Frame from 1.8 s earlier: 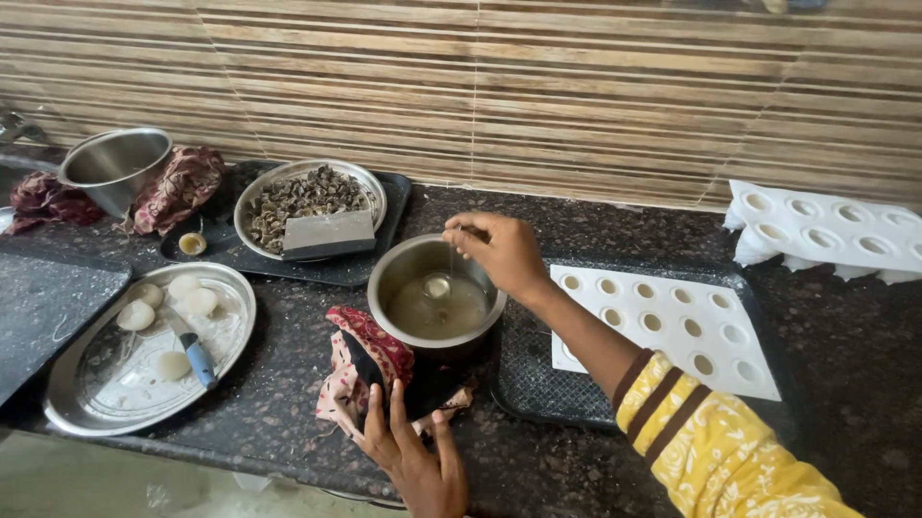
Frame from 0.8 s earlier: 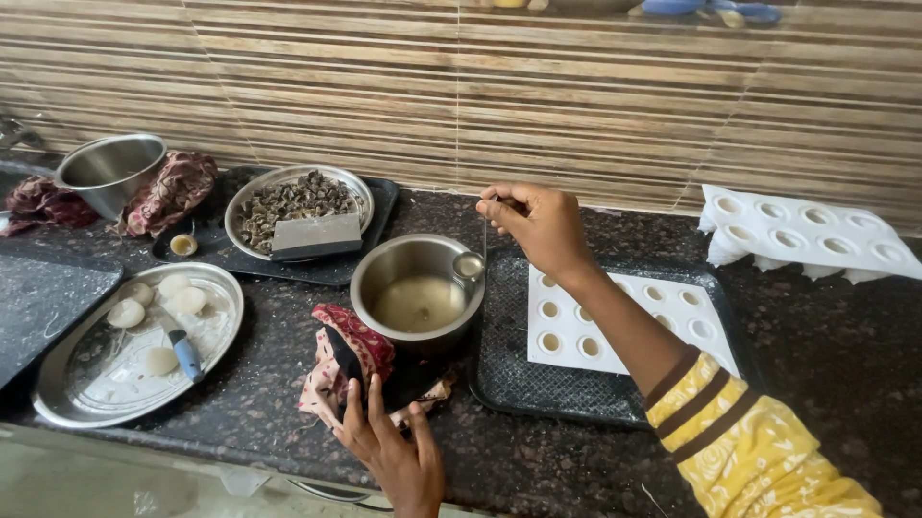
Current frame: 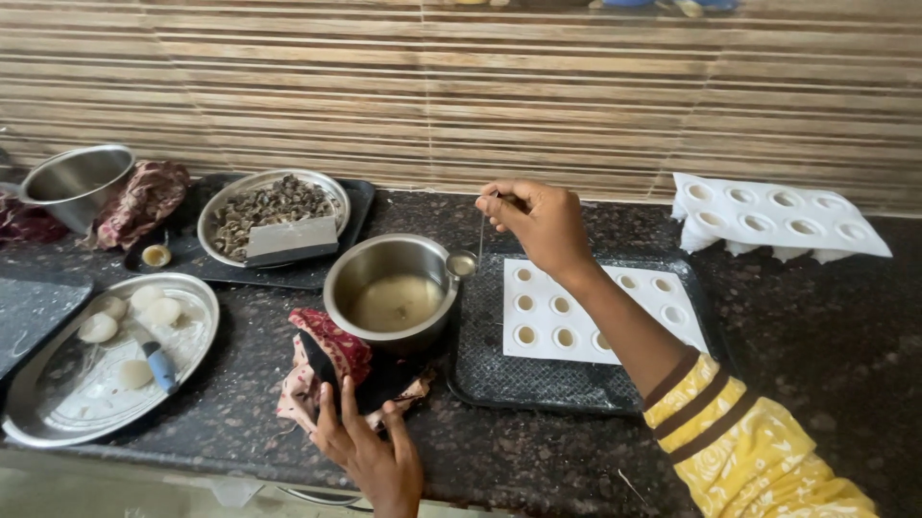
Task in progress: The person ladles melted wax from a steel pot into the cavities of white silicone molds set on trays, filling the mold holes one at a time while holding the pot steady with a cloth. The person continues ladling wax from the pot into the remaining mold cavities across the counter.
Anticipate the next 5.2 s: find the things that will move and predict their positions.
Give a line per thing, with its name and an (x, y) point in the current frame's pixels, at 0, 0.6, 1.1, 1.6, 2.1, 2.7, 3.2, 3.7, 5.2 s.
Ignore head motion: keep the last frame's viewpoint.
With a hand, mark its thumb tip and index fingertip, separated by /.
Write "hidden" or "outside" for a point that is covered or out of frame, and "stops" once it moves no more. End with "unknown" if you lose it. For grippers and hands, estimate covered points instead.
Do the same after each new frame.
small steel ladle: (465, 262) (634, 265) (720, 301) (718, 308) (709, 309) (706, 308) (703, 307) (697, 306) (417, 300)
right hand: (483, 201)/(480, 195) (680, 210)/(679, 198) (753, 263)/(754, 247) (731, 276)/(734, 261) (705, 284)/(708, 268) (650, 318)/(653, 309) (627, 348)/(628, 340) (629, 353)/(623, 349) (404, 278)/(406, 262)

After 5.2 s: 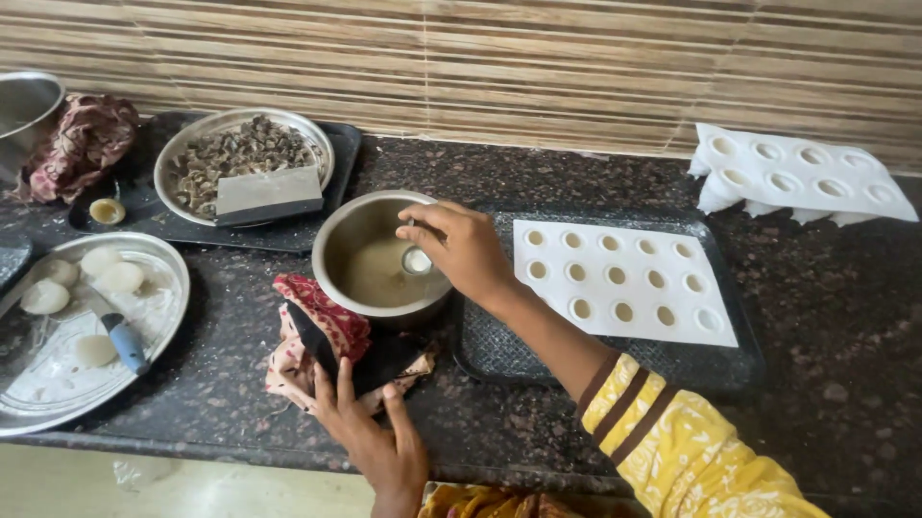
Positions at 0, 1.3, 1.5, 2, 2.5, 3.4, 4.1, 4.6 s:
small steel ladle: (416, 259) (406, 256) (402, 253) (436, 236) (453, 239) (635, 249) (767, 282) (769, 282)
left hand: (390, 387)/(344, 361) (388, 390)/(347, 365) (387, 390)/(346, 365) (386, 393)/(342, 367) (385, 393)/(343, 368) (379, 391)/(330, 378) (366, 394)/(324, 374) (369, 389)/(318, 383)
right hand: (402, 234)/(403, 215) (410, 210)/(411, 197) (413, 193)/(412, 179) (451, 169)/(449, 152) (472, 175)/(471, 162) (701, 199)/(705, 181) (799, 245)/(809, 228) (772, 254)/(778, 235)

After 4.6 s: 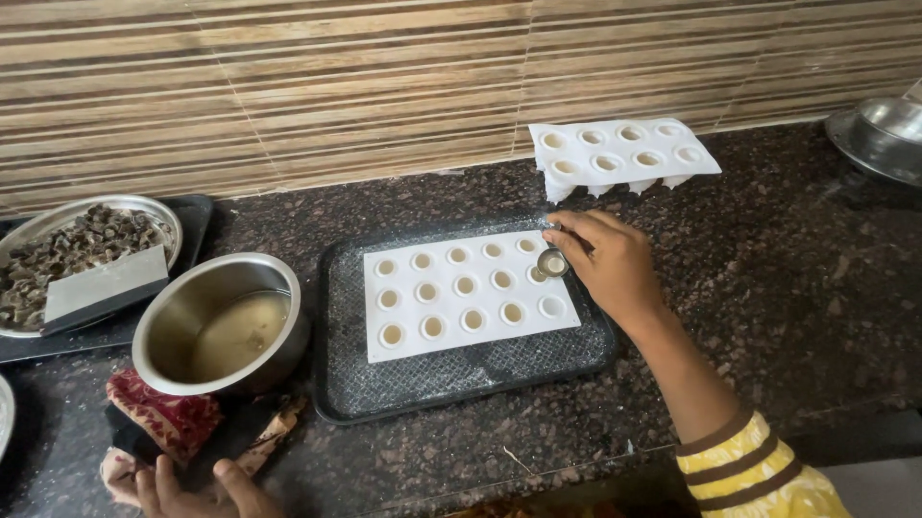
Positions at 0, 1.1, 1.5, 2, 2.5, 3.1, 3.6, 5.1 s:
small steel ladle: (553, 262) (561, 291) (558, 284) (550, 313) (534, 296) (212, 321) (247, 317) (227, 305)
red, pink and black patterned cloth: (176, 432) (176, 432) (176, 432) (176, 432) (176, 432) (195, 424) (179, 424) (183, 429)
left hand: (219, 460)/(163, 469) (222, 449)/(171, 461) (224, 462)/(167, 463) (225, 459)/(172, 465) (232, 459)/(164, 461) (210, 450)/(193, 445) (202, 456)/(185, 449) (207, 461)/(194, 452)
right hand: (547, 237)/(551, 219) (568, 286)/(570, 264) (552, 317)/(550, 301) (509, 410)/(505, 397) (568, 332)/(571, 317) (260, 310)/(259, 299) (257, 308)/(256, 302) (236, 222)/(241, 219)

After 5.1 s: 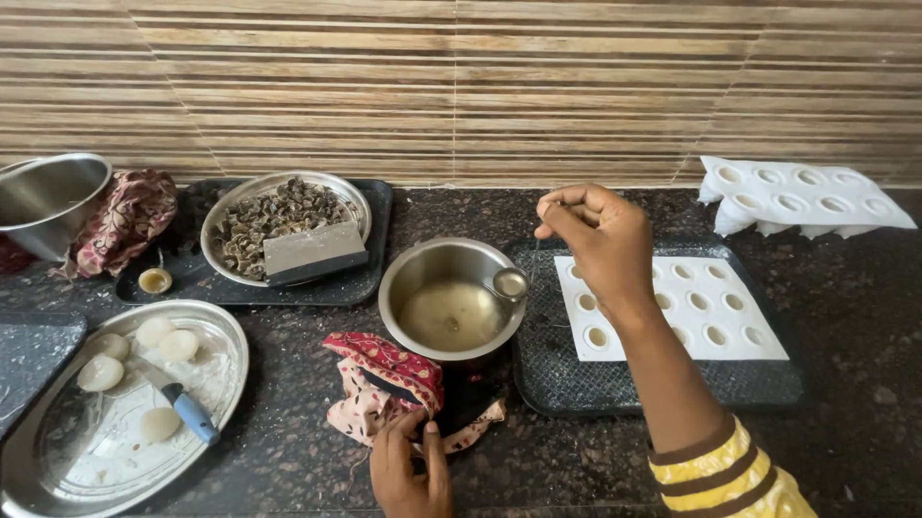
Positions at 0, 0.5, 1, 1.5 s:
small steel ladle: (513, 281) (524, 282) (685, 299) (836, 330)
right hand: (545, 205)/(542, 203) (574, 211)/(569, 207) (760, 239)/(751, 233) (890, 281)/(883, 272)

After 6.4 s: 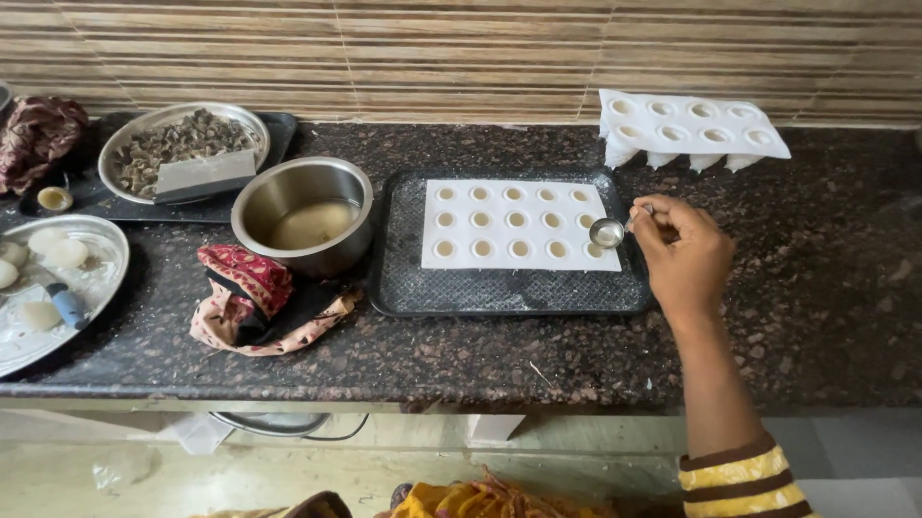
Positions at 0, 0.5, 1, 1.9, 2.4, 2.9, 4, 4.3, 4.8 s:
small steel ladle: (609, 232) (603, 226) (597, 231) (567, 192) (322, 181) (309, 199) (340, 214) (324, 228) (324, 228)
red, pink and black patterned cloth: (256, 299) (256, 299) (256, 299) (249, 293) (240, 296) (223, 292) (259, 291) (264, 297) (271, 294)
right hand: (639, 214)/(643, 201) (629, 226)/(634, 211) (601, 265)/(602, 257) (589, 256)/(595, 259) (340, 178)/(345, 176) (304, 184)/(315, 187) (349, 219)/(353, 215) (407, 217)/(405, 211) (573, 187)/(570, 176)

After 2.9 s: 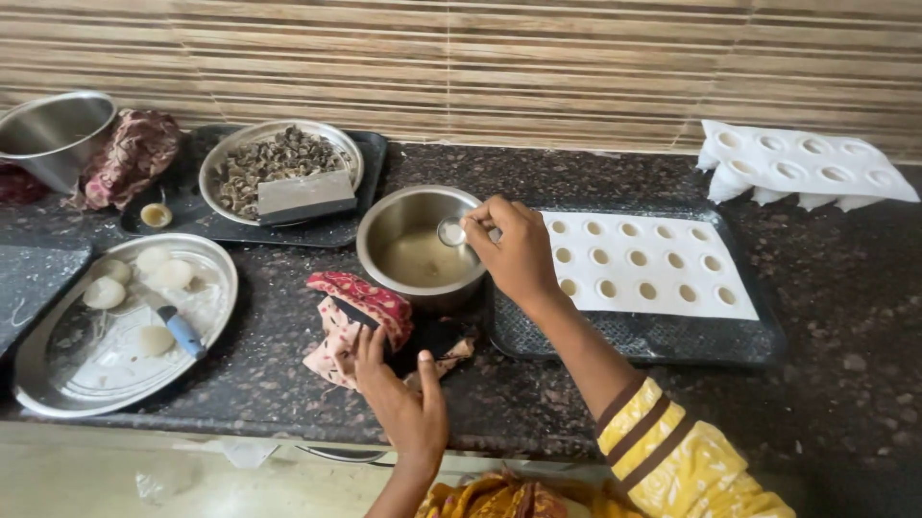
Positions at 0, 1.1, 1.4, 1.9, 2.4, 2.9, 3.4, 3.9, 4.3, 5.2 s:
small steel ladle: (452, 233) (478, 249) (462, 263) stops
red, pink and black patterned cloth: (372, 329) (401, 328) (403, 333) stops
black textured tray: (634, 282) (634, 282) (634, 282) (634, 282) (634, 282) (634, 282) (637, 283) (638, 287) (633, 265) (617, 229)
white fifteen-cavity silicone mold: (638, 260) (638, 260) (638, 260) (638, 260) (638, 260) (638, 260) (643, 264) (644, 266) (638, 247) (622, 212)
left hand: (425, 355)/(377, 329) (432, 356)/(390, 338) (428, 362)/(390, 346) (419, 366)/(410, 359) (426, 364)/(401, 355) (511, 344)/(501, 332) (516, 332)/(492, 318) (514, 336)/(494, 319) (514, 331)/(502, 326) (538, 305)/(509, 305)
right hand: (464, 222)/(473, 224) (501, 258)/(505, 253) (569, 260)/(565, 253) (752, 237)/(745, 225) (655, 271)/(643, 257) (809, 266)/(803, 250) (772, 306)/(776, 300) (774, 307)/(775, 300) (761, 286)/(759, 283) (733, 242)/(734, 241)

